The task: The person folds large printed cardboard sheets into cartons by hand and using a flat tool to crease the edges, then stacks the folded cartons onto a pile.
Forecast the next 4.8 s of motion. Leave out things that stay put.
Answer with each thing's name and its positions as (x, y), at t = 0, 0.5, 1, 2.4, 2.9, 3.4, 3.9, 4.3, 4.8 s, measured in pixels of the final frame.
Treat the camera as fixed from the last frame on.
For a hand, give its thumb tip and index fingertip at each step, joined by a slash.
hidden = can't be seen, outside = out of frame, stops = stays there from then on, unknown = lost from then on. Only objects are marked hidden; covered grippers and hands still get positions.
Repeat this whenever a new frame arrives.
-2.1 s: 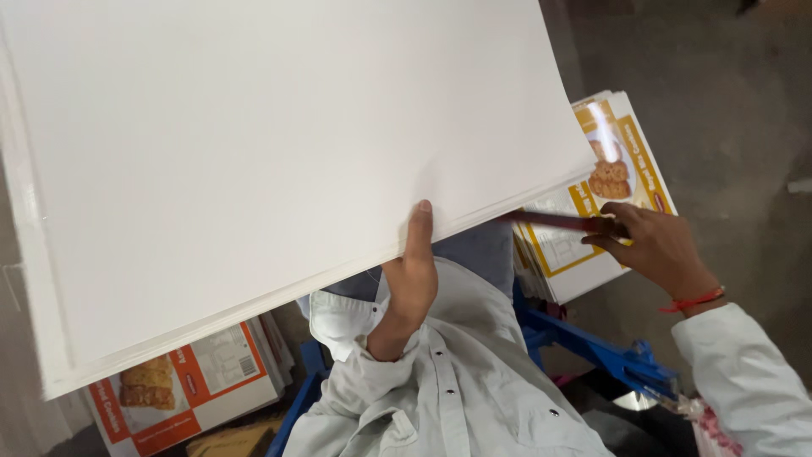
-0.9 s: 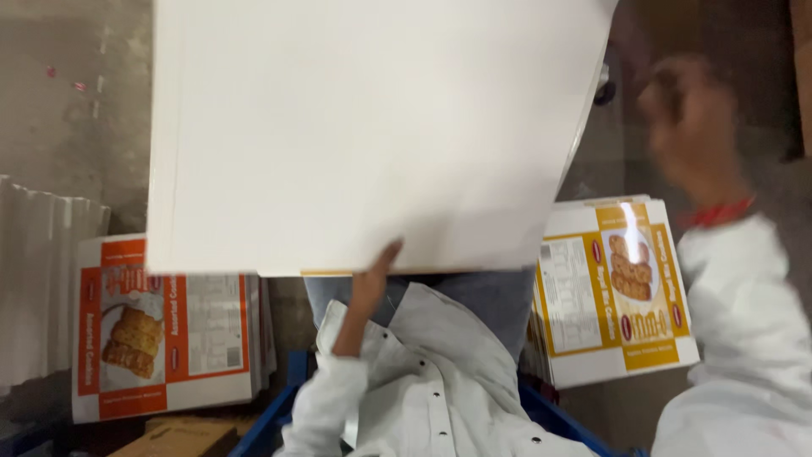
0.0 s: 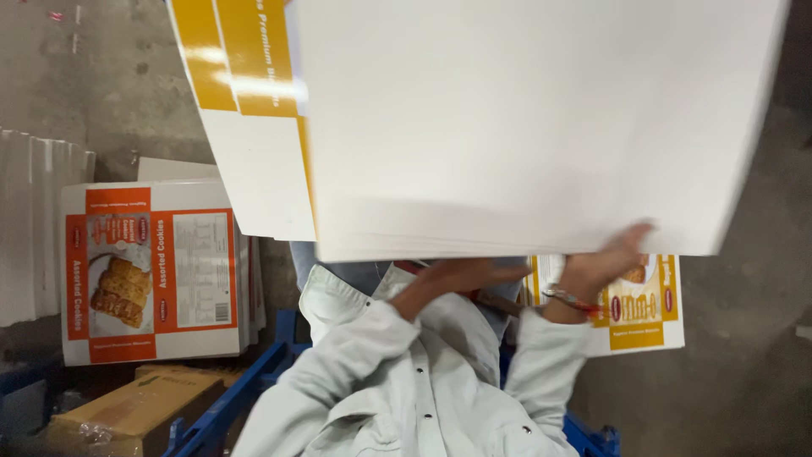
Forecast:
bundle of yellow printed cookie carton sheets: (482, 121) (414, 104) (433, 73) (461, 57) (461, 84) (483, 92) (445, 75) (454, 54) (719, 155)
left hand: (515, 264)/(514, 238) (257, 152)/(243, 146) (242, 132)/(274, 122) (287, 108)/(263, 90) (286, 128)/(259, 91) (307, 145)/(274, 111) (306, 152)/(295, 117) (317, 126)/(292, 101) (558, 139)/(548, 98)
right hand: (645, 227)/(632, 207) (747, 201)/(780, 168) (353, 217)/(340, 190) (632, 145)/(640, 129) (602, 168)/(614, 144) (557, 188)/(581, 173) (529, 210)/(533, 198) (534, 204)/(540, 188) (610, 266)/(627, 264)

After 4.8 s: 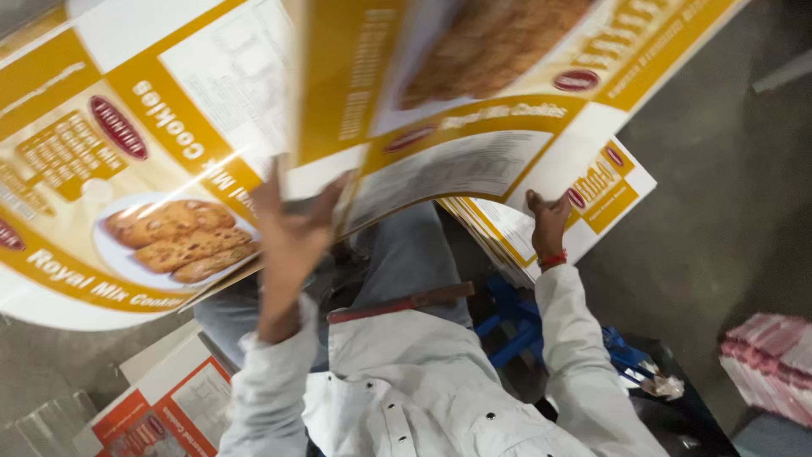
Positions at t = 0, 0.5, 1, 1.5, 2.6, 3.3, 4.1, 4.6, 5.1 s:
red knife with wooden handle: (403, 303) (403, 303) (403, 303) (403, 303) (379, 297) (284, 212) (391, 81) (419, 161) (287, 242)
bundle of yellow printed cookie carton sheets: (482, 95) (613, 142) (580, 145) (554, 151) (512, 210) stops
large roll of laminated cookie carton sheets: (140, 171) (140, 171) (140, 171) (140, 184) (206, 140) (221, 115) (224, 122) (211, 115) (228, 122)
bundle of yellow printed cookie carton sheets: hidden hidden hidden hidden hidden (88, 74) (49, 32) (74, 90) (130, 81)
left hand: (342, 175)/(299, 151) (550, 119)/(545, 94) (495, 129)/(484, 99) (302, 202)/(299, 197) outside (200, 206)/(97, 143) (39, 130)/(4, 83) (97, 221)/(65, 180) (152, 188)/(119, 142)
right hand: (528, 194)/(542, 182) (552, 253)/(568, 244) (559, 256)/(576, 256) (553, 253)/(574, 259) (403, 302)/(392, 295) (281, 189)/(279, 209) (369, 113)/(384, 109) (397, 162)/(405, 163) (270, 225)/(278, 246)

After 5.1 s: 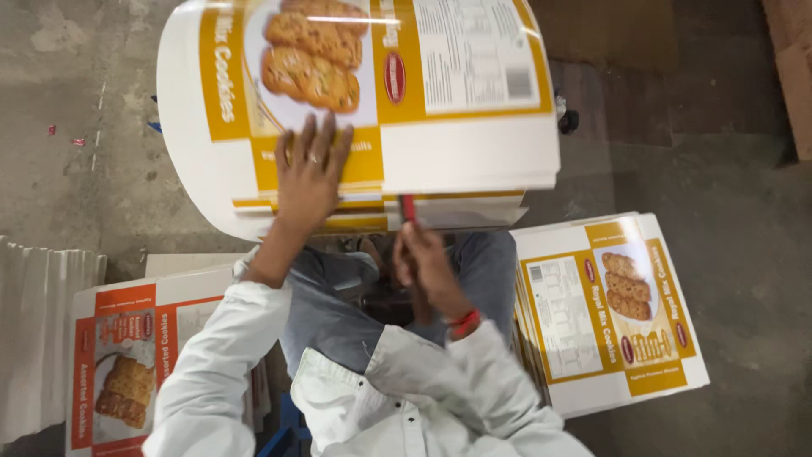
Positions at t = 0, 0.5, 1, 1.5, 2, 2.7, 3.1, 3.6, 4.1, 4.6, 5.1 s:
red knife with wooden handle: (414, 248) (542, 169) (528, 186) (548, 116) (525, 209) (418, 236) (553, 134) (525, 211) (528, 170) (532, 105) (533, 191)
bundle of yellow printed cookie carton sheets: (374, 83) (326, 37) (354, 74) (339, 9) (340, 60) (372, 75) (347, 22) (338, 68) (359, 48) (334, 11) (335, 54)
left hand: (333, 160)/(343, 119) (288, 103)/(291, 58) (322, 175)/(327, 123) (283, 56)/(292, 10) (307, 158)/(309, 112) (348, 182)/(351, 119) (299, 60)/(308, 14) (304, 167)/(310, 115) (342, 137)/(336, 72) (300, 44)/(296, 3) (306, 127)/(305, 81)
right hand: (409, 228)/(402, 248) (512, 191)/(520, 192) (530, 198)/(506, 206) (505, 138)/(522, 142) (499, 217)/(513, 217) (414, 228)/(411, 250) (521, 144)/(529, 139) (503, 213)/(507, 215) (527, 170)/(505, 179) (509, 119)/(517, 121) (509, 198)/(514, 205)

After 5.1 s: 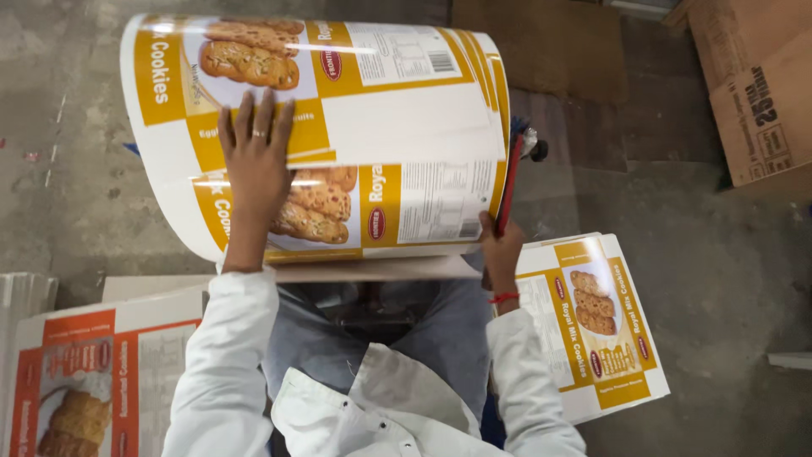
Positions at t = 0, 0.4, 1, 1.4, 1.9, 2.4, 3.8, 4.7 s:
red knife with wooden handle: (504, 209) (500, 238) (382, 240) (513, 163) (487, 251) (464, 281) (287, 294) (446, 202)
large roll of laminated cookie carton sheets: (330, 165) (323, 206) (322, 209) (322, 157) (345, 239) (340, 243) (350, 259) (324, 180)
bundle of yellow printed cookie carton sheets: (317, 79) (307, 91) (323, 87) (301, 59) (309, 118) (331, 118) (316, 152) (315, 74)
left hand: (287, 147)/(288, 103) (287, 186)/(279, 134) (287, 151)/(290, 114) (280, 106)/(268, 68) (278, 203)/(282, 170) (307, 214)/(311, 170) (292, 233)/(298, 198) (284, 153)/(275, 95)
right hand: (482, 215)/(487, 223) (490, 233)/(478, 236) (378, 217)/(373, 243) (479, 173)/(489, 169) (464, 245)/(472, 240) (455, 261)/(438, 275) (288, 278)/(283, 282) (459, 192)/(447, 212)

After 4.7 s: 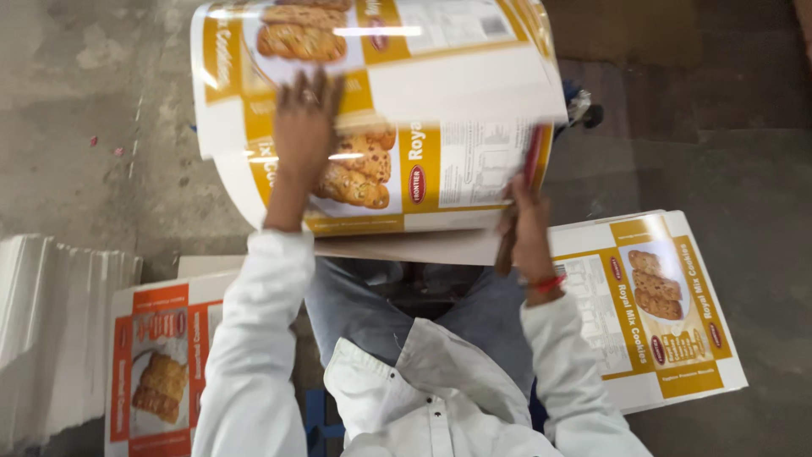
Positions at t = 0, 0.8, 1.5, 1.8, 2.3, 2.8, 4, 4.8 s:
red knife with wooden handle: (520, 190) (546, 222) (400, 262) (500, 234) (416, 275) (474, 370) stops
large roll of laminated cookie carton sheets: (381, 165) (380, 187) (404, 228) (555, 113) stops
bundle of yellow printed cookie carton sheets: (374, 57) (364, 69) (375, 113) (363, 118) (362, 126) (374, 123) (440, 197) (400, 153)
left hand: (342, 137)/(335, 79) (330, 150)/(333, 106) (344, 201)/(354, 170) (340, 211)/(350, 181) (343, 215)/(352, 182) (349, 210)/(360, 178) (281, 246)/(286, 250) (282, 314)/(309, 269)
right hand: (520, 178)/(505, 199) (524, 223)/(526, 229) (413, 238)/(399, 249) (482, 222)/(462, 229) (411, 279)/(412, 295) (577, 219)/(538, 217) (551, 332)/(544, 315) (460, 315)/(447, 284)

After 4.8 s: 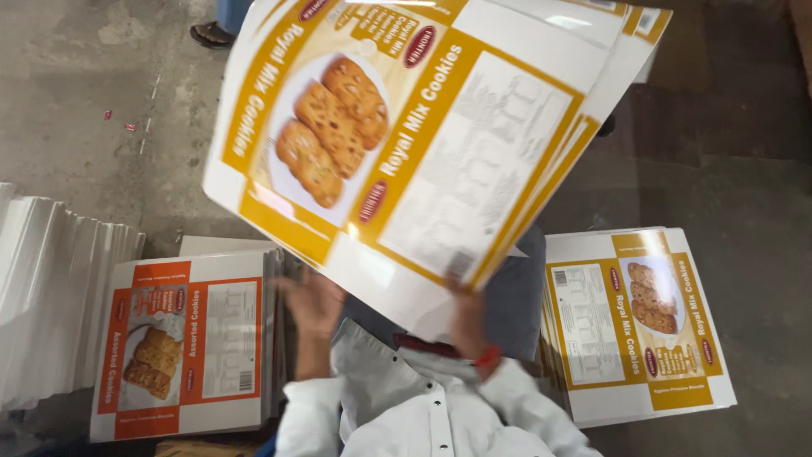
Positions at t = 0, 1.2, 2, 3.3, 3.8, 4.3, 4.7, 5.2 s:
red knife with wooden handle: (431, 347) (431, 347) (431, 347) (431, 347) (431, 347) (464, 336) (489, 327) (605, 293)
bundle of yellow printed cookie carton sheets: (412, 140) (367, 178) (401, 173) (522, 152) (522, 115) (407, 133) (387, 147) (402, 138)
left hand: (288, 277)/(316, 241) (205, 350)/(217, 325) (150, 247)/(160, 254) (295, 226)/(287, 212) (317, 164)/(292, 160) (475, 245)/(471, 237) (485, 236)/(490, 231) (537, 235)/(539, 231)
right hand: (459, 303)/(448, 270) (583, 246)/(567, 229) (653, 222)/(640, 201) unknown

